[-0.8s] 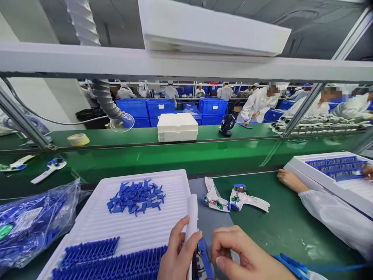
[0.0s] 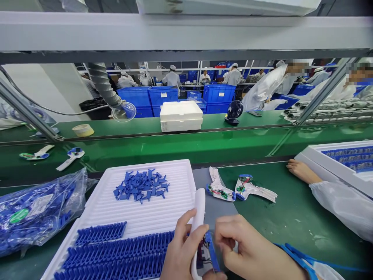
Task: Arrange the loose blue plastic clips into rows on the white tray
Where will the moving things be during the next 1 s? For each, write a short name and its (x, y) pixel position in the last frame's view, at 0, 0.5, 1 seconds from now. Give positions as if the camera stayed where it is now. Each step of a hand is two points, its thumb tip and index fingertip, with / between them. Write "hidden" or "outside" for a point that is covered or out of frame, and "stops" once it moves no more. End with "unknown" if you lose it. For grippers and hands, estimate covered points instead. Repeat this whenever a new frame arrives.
left hand: (218, 270)/(208, 228) outside/(210, 231) (230, 271)/(210, 229)
right hand: (226, 249)/(229, 254) (219, 251)/(207, 251) (218, 252)/(214, 246)

